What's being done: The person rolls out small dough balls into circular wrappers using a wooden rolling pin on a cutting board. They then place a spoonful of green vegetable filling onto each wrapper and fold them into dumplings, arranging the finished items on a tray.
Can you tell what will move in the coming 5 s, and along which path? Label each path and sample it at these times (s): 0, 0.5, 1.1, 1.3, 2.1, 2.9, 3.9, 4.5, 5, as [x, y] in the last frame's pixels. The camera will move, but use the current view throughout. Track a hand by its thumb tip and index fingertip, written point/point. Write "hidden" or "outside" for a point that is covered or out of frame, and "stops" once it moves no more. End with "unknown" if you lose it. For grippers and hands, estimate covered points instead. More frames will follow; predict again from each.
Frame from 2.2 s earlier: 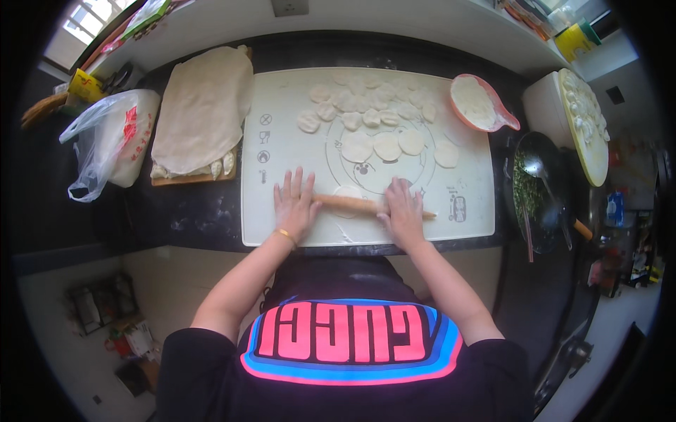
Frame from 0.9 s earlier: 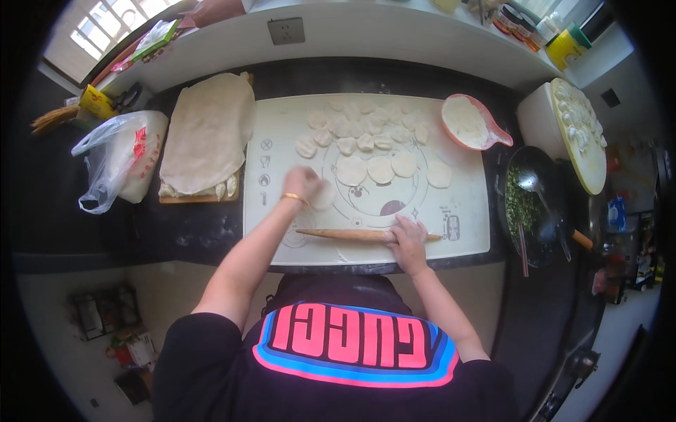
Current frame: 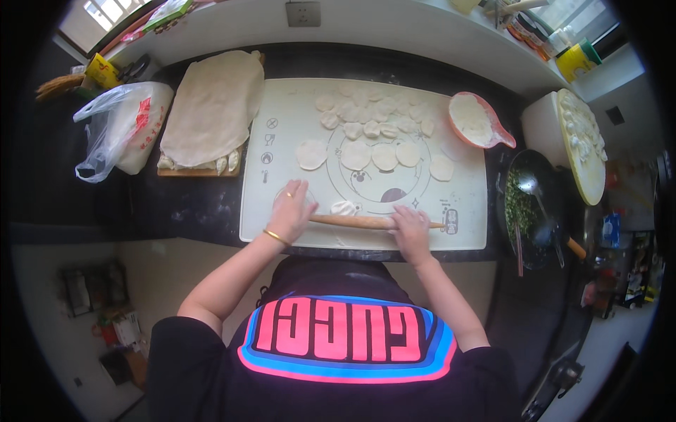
wooden rolling pin: [368, 223] [351, 218] [347, 196] [353, 214] [362, 192] [354, 190] [359, 201] [355, 222] [362, 222]
small dough piece: [342, 208] [342, 208] [342, 208] [342, 208] [342, 208] [342, 208] [342, 208] [344, 201] [319, 141]
left hand: [313, 205]/[304, 182] [311, 219]/[296, 189] [310, 193]/[290, 169] [321, 207]/[307, 182] [328, 175]/[316, 145] [311, 189]/[298, 162] [319, 178]/[308, 151] [333, 206]/[328, 175] [316, 142]/[309, 141]
right hand: [390, 233]/[393, 216] [362, 225]/[373, 189] [361, 199]/[371, 173] [375, 220]/[379, 206] [379, 187]/[397, 162] [363, 188]/[376, 165] [369, 205]/[386, 177] [373, 236]/[378, 220] [386, 234]/[389, 218]

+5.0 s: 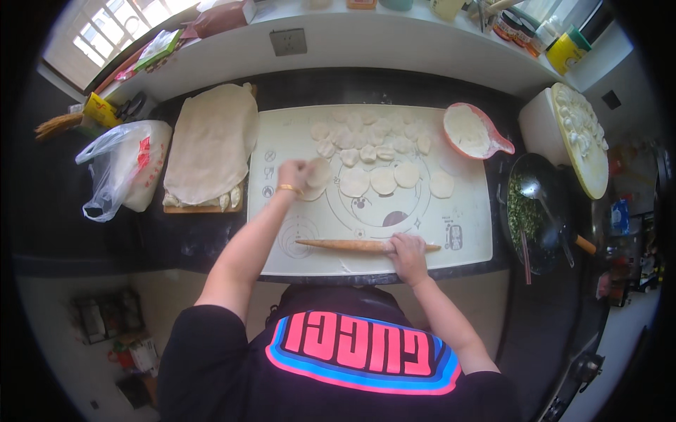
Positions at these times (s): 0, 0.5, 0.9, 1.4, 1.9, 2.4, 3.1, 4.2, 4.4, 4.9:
wooden rolling pin: [367, 246] [369, 245] [384, 254] [387, 257] [356, 223] [357, 228] [357, 246] [362, 252] [364, 250] [358, 244]
small dough piece: [316, 172] [306, 158] stops
small dough piece: [326, 149] [328, 150] [351, 233] [345, 242] [346, 230] stops
left hand: [315, 171]/[308, 169] [335, 163]/[328, 150] [342, 235]/[356, 220] [350, 260]/[357, 233] [320, 205]/[307, 178] [318, 201]/[312, 174] [332, 220]/[328, 198] [343, 227]/[339, 209] [327, 235]/[320, 215] [319, 230]/[311, 199]
right hand: [391, 255]/[392, 240] [392, 255]/[394, 239] [408, 257]/[409, 245] [411, 255]/[408, 243] [373, 221]/[385, 193] [365, 241]/[385, 207] [375, 251]/[375, 238] [384, 257]/[382, 243] [385, 260]/[385, 244] [373, 255]/[382, 227]

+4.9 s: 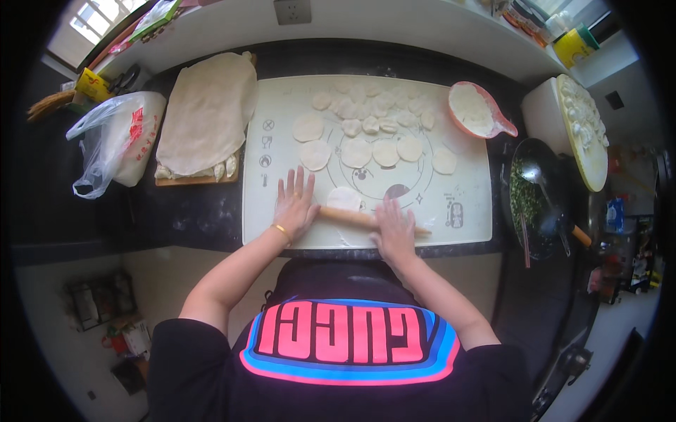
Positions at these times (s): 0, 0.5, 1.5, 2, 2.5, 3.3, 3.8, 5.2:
wooden rolling pin: [357, 218] [359, 218] [361, 221] [383, 236] [362, 205] [361, 210] [364, 221] [367, 203]
small dough piece: [343, 200] [347, 198] [289, 174] stops
small dough piece: [320, 101] [320, 101] [327, 103] [350, 210] [371, 200] stops
left hand: [317, 202]/[309, 170] [341, 198]/[343, 175] [323, 114]/[320, 107] [348, 218]/[359, 193] [325, 204]/[315, 174] [330, 200]/[322, 175] [329, 209]/[323, 182] [327, 201]/[315, 172]
right hand: [372, 230]/[383, 201] [379, 228]/[382, 212] [384, 232]/[386, 215] [407, 237]/[407, 223] [382, 210]/[386, 187] [383, 219]/[386, 203] [384, 226]/[389, 208] [387, 203]/[401, 175]

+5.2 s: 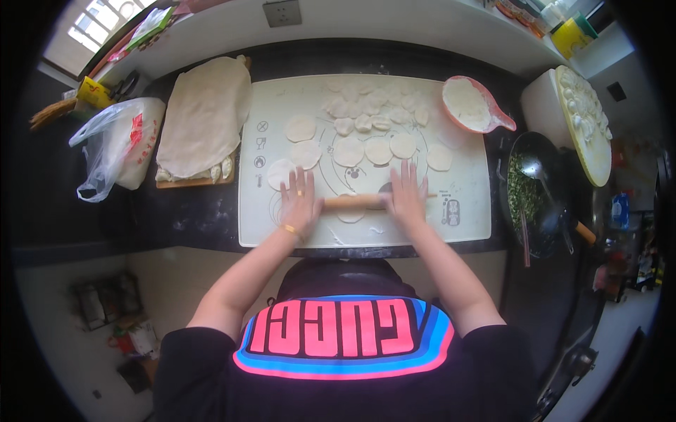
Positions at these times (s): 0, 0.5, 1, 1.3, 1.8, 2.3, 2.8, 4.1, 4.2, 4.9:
wooden rolling pin: [362, 202] [367, 230] [366, 213] [365, 229] [382, 227] [380, 225] [386, 233] [388, 198] [389, 204] [396, 211]
small dough piece: [350, 208] [351, 212] [347, 215] [347, 215] [349, 215] [326, 140] stops
small dough piece: hidden hidden hidden hidden hidden [336, 98] [364, 190] [391, 201] stops
left hand: [322, 200]/[309, 171] [353, 204]/[353, 180] [325, 201]/[316, 172] [320, 223]/[317, 194] [348, 210]/[343, 205] [337, 107]/[334, 97] [351, 210]/[366, 193] [352, 193]/[336, 166] [353, 200]/[339, 173] [364, 198]/[364, 170]
right hand: [383, 201]/[396, 172] [395, 233]/[399, 219] [389, 214]/[401, 196] [386, 238]/[390, 220] [409, 230]/[410, 215] [407, 232]/[410, 216] [411, 236]/[411, 221] [407, 195]/[415, 168] [409, 205]/[415, 181] [422, 227]/[427, 210]

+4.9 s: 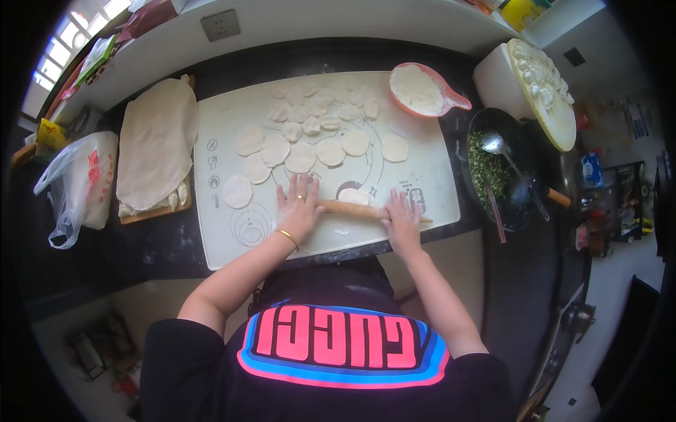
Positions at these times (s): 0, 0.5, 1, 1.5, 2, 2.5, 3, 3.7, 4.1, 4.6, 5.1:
wooden rolling pin: [357, 210] [354, 189] [362, 200] [366, 231] [360, 199] [369, 234] [347, 204] [362, 224] [355, 215] stops
small dough piece: [353, 198] [353, 198] [353, 198] [350, 204] [342, 201] [338, 206] [330, 196] [335, 213] [284, 191] [305, 156] [305, 156]
small dough piece: [278, 112] [278, 112] [278, 112] [278, 112] [278, 112] [278, 112] [278, 112] [278, 112] [278, 112] [272, 113] [336, 189]
left hand: [323, 202]/[318, 174] [314, 185]/[299, 155] [327, 199]/[313, 169] [341, 204]/[335, 185] [320, 179]/[308, 151] [341, 208]/[337, 191] [315, 191]/[301, 164] [330, 208]/[325, 200] [280, 187]/[275, 184] [274, 119]/[265, 111] [322, 189]/[331, 184]
right hand: [386, 221]/[389, 203] [370, 190]/[385, 160] [388, 202]/[395, 177] [396, 232]/[394, 221] [380, 205]/[392, 181] [396, 233]/[396, 225] [373, 205]/[376, 185] [393, 220]/[384, 212] [383, 216]/[380, 204] stops

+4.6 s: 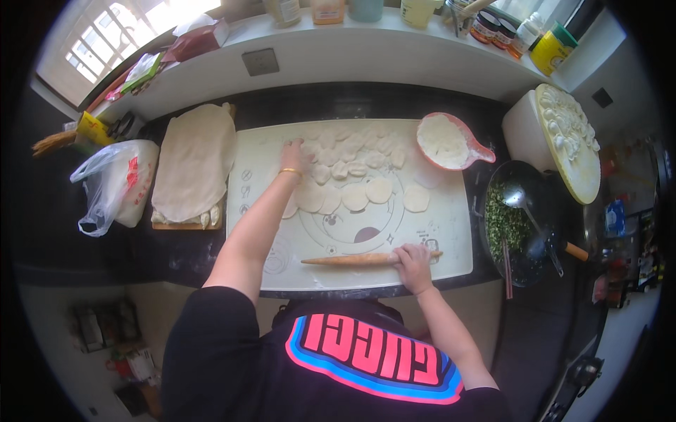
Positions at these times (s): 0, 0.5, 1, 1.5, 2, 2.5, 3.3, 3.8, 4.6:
wooden rolling pin: [372, 258] [376, 258] [382, 262] [365, 251] [362, 232] [362, 229] [363, 254] [363, 236] [371, 265]
small dough piece: [306, 151] [356, 232] [349, 253] [355, 248] stops
left hand: [309, 156]/[301, 147] [345, 229]/[353, 225] [364, 267]/[361, 237] [334, 251]/[321, 224] [323, 223]/[306, 197] [322, 217]/[300, 194] [331, 246]/[318, 219] [330, 226]/[316, 199] [340, 247]/[334, 219]
right hand: [398, 264]/[397, 251] [397, 263]/[398, 251] [401, 267]/[399, 255] [388, 251]/[388, 234] [376, 235]/[389, 205] [378, 225]/[392, 198] [387, 256]/[394, 233] [384, 228]/[400, 204] [397, 271]/[399, 261]

